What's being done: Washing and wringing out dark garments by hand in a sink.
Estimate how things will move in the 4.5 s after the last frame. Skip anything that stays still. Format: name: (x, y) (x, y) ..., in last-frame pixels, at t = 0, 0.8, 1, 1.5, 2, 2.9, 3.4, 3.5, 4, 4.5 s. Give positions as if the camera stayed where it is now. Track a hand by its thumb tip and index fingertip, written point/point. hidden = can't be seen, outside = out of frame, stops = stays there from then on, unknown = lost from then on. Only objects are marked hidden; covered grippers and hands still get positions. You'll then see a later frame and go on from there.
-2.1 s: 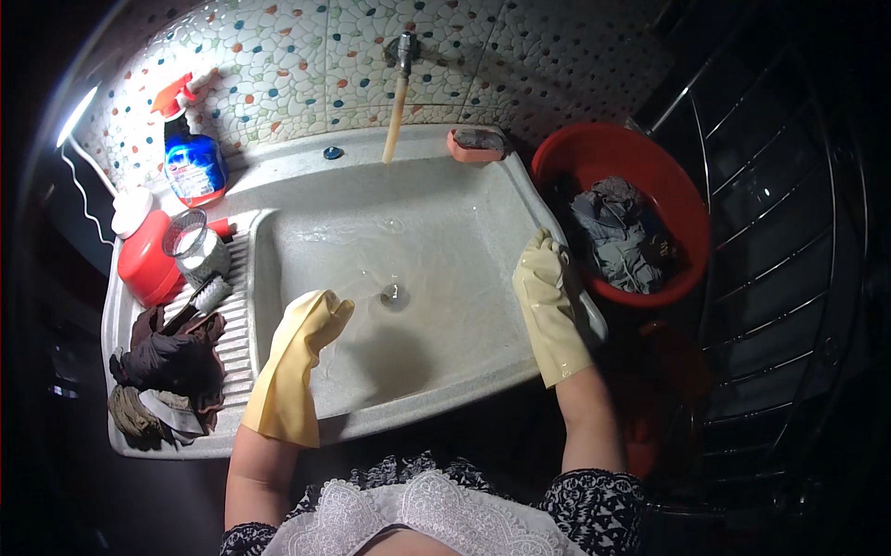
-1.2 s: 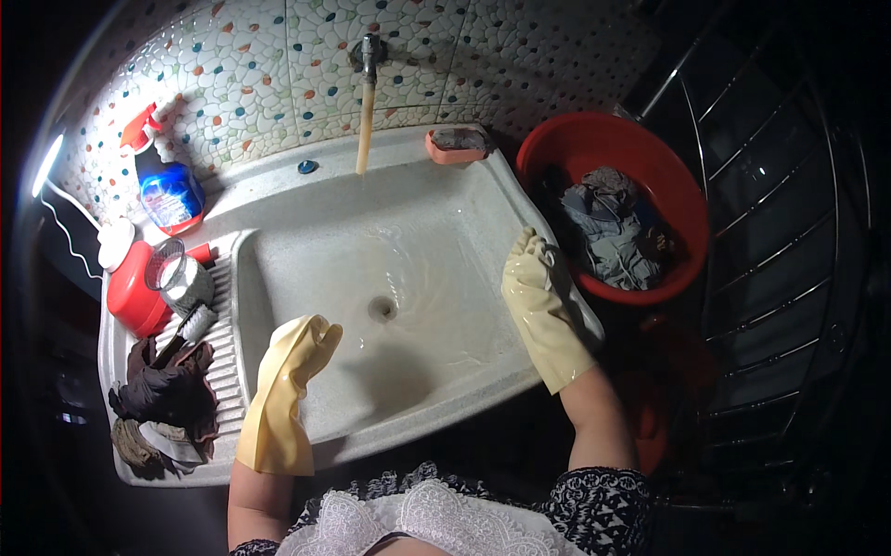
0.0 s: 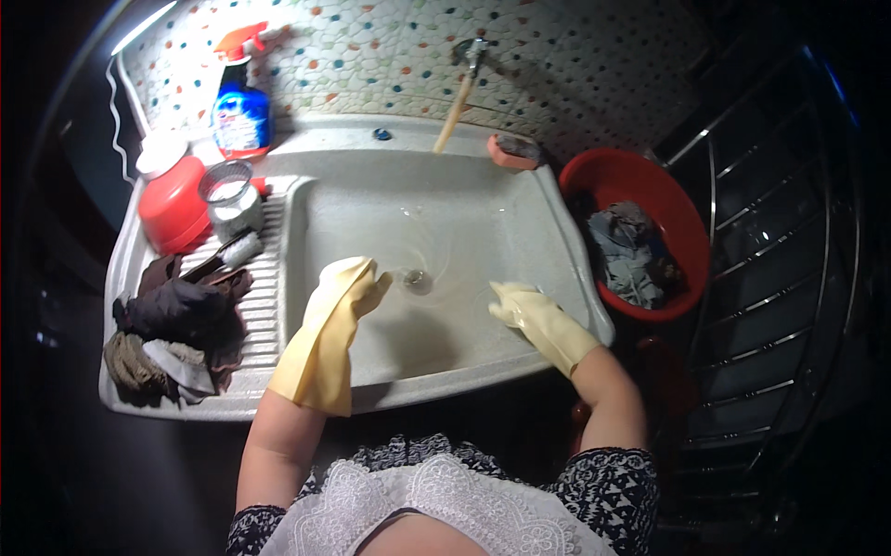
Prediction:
left hand: (389, 279)/(362, 287) (387, 278)/(364, 287) (382, 277)/(359, 289) (389, 279)/(365, 288) (378, 279)/(353, 287) (357, 288)/(336, 294) (346, 293)/(329, 303) (345, 287)/(329, 298) (347, 178)/(334, 180) (378, 135)/(359, 136)
right hand: (499, 305)/(508, 290) (362, 274)/(350, 243) (427, 265)/(427, 234) (378, 366)/(370, 320) (426, 280)/(437, 244) (489, 254)/(496, 241) (491, 256)/(496, 244) (493, 255)/(498, 243) (500, 252)/(506, 237) (497, 254)/(501, 236)

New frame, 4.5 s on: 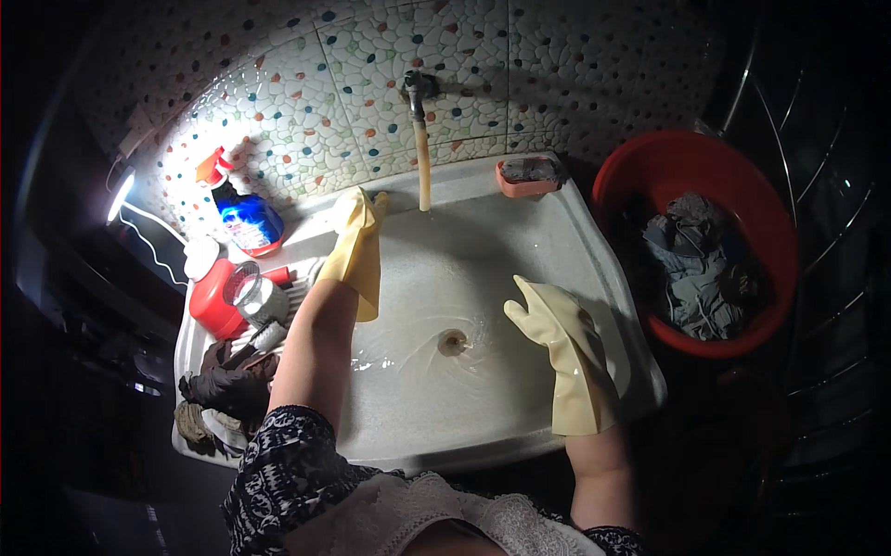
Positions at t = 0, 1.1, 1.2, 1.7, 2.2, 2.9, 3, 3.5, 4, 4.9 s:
left hand: (384, 197)/(368, 202) (369, 288)/(368, 303) (356, 295)/(357, 309) (373, 313)/(366, 326) (372, 317)/(366, 335) (373, 319)/(368, 337) (373, 319)/(368, 337) (373, 320)/(368, 337) (375, 320)/(367, 339) (367, 317)/(356, 336)
right hand: (513, 306)/(525, 280) (515, 310)/(526, 287) (514, 311)/(525, 289) (523, 311)/(532, 295) (523, 313)/(532, 299) (522, 311)/(529, 295) (522, 313)/(529, 296) (522, 312)/(530, 304) (522, 311)/(528, 294) (500, 355)/(505, 335)

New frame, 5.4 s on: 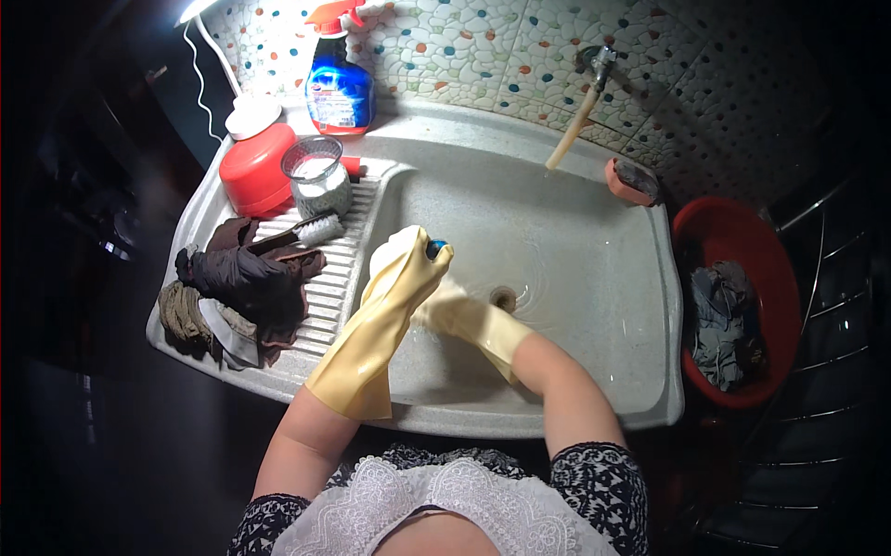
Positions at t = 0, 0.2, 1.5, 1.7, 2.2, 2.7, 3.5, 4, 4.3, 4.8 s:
right hand: (412, 320)/(406, 301) (416, 302)/(412, 286) (572, 303)/(576, 304) (573, 293)/(576, 287) (573, 295)/(575, 287) (570, 296)/(572, 288) (567, 298)/(570, 287) stops

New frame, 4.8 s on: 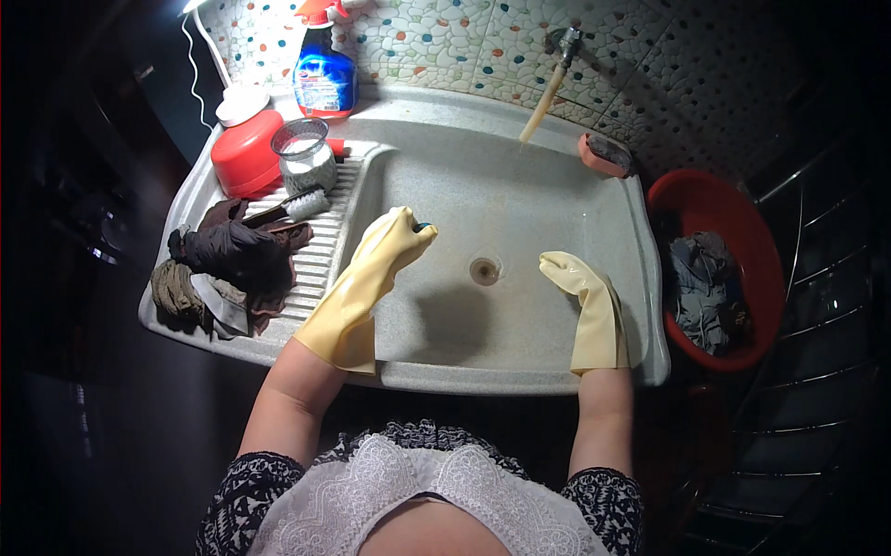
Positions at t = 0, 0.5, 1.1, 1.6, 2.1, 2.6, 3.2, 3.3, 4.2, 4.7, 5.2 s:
blue drain plug: (422, 227) (426, 228) (425, 228) (431, 228) (429, 235) (423, 242) (422, 241) (430, 239) (424, 240) (418, 239) (411, 243)
left hand: (433, 230)/(399, 241) (434, 232)/(401, 241) (432, 234)/(401, 242) (439, 229)/(416, 233) (434, 236)/(411, 241) (430, 242)/(407, 248) (446, 237)/(423, 239) (455, 235)/(432, 237) (432, 239)/(408, 244) (427, 238)/(404, 244) (418, 240)/(396, 249)
right hand: (542, 269)/(544, 262) (542, 269)/(545, 261) (543, 266)/(545, 263) (574, 140)/(587, 130) (573, 35)/(577, 52) (575, 31)/(562, 46) (606, 143)/(587, 155) (577, 202)/(579, 201) (507, 270)/(512, 239) (421, 347)/(404, 321) (414, 255)/(402, 234)

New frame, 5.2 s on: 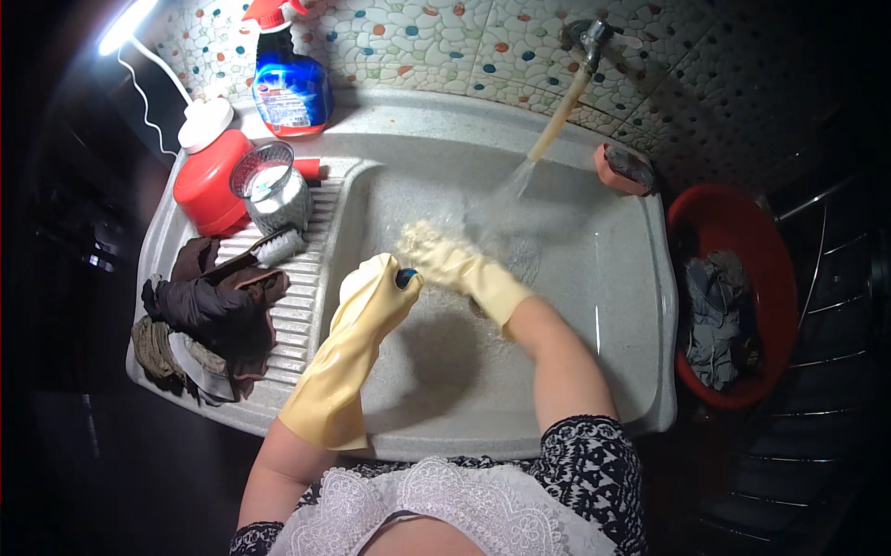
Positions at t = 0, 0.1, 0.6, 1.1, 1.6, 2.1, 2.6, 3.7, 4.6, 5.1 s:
blue drain plug: (405, 278) (410, 276) (420, 269) (417, 268) (431, 268) (411, 265) (422, 266) (418, 271) stops
left hand: (413, 276)/(389, 284) (422, 275)/(396, 281) (427, 268)/(403, 268) (425, 269)/(403, 271) (444, 270)/(419, 270) (430, 270)/(407, 269) (435, 271)/(408, 271) (427, 277)/(395, 287) stops
right hand: (411, 276)/(398, 251) (469, 265)/(457, 236) (445, 314)/(468, 302) (598, 41)/(627, 29) (593, 25)/(618, 23) (567, 99)/(596, 84) (566, 255)/(564, 267) (547, 277)/(554, 263) (539, 285)/(544, 270) (538, 286)/(542, 273)

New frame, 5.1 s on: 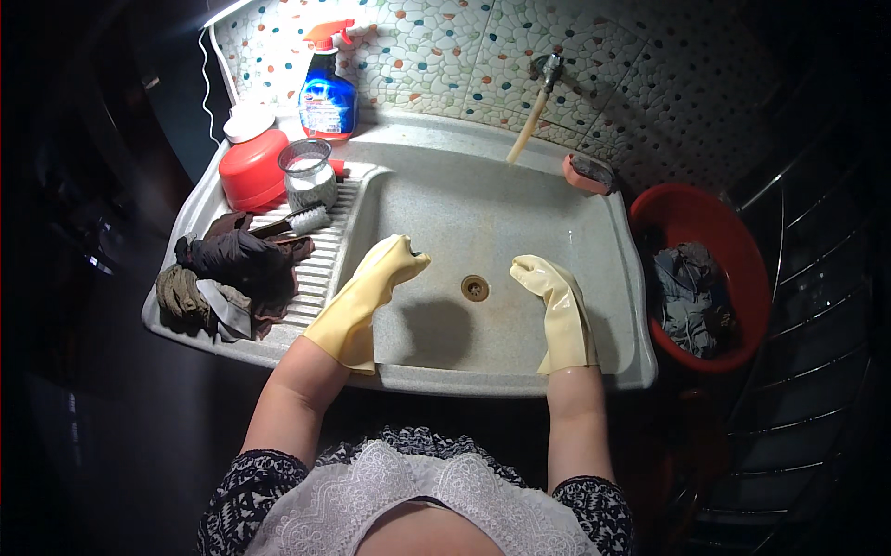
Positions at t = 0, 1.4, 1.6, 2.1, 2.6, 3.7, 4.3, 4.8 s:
blue drain plug: (418, 254) (463, 289) (465, 286) (466, 289) stops
left hand: (426, 259)/(397, 268) (462, 297)/(450, 290) (467, 291)/(461, 282) (453, 290)/(454, 265) (440, 295)/(462, 278) (451, 292)/(441, 282) (458, 289)/(456, 288) (465, 285)/(450, 285)
right hand: (516, 270)/(520, 264) (537, 249)/(547, 238) (531, 245)/(541, 244) (530, 249)/(540, 239) (523, 252)/(531, 245) (517, 258)/(523, 247) (515, 259)/(521, 245) (524, 126)/(553, 110)

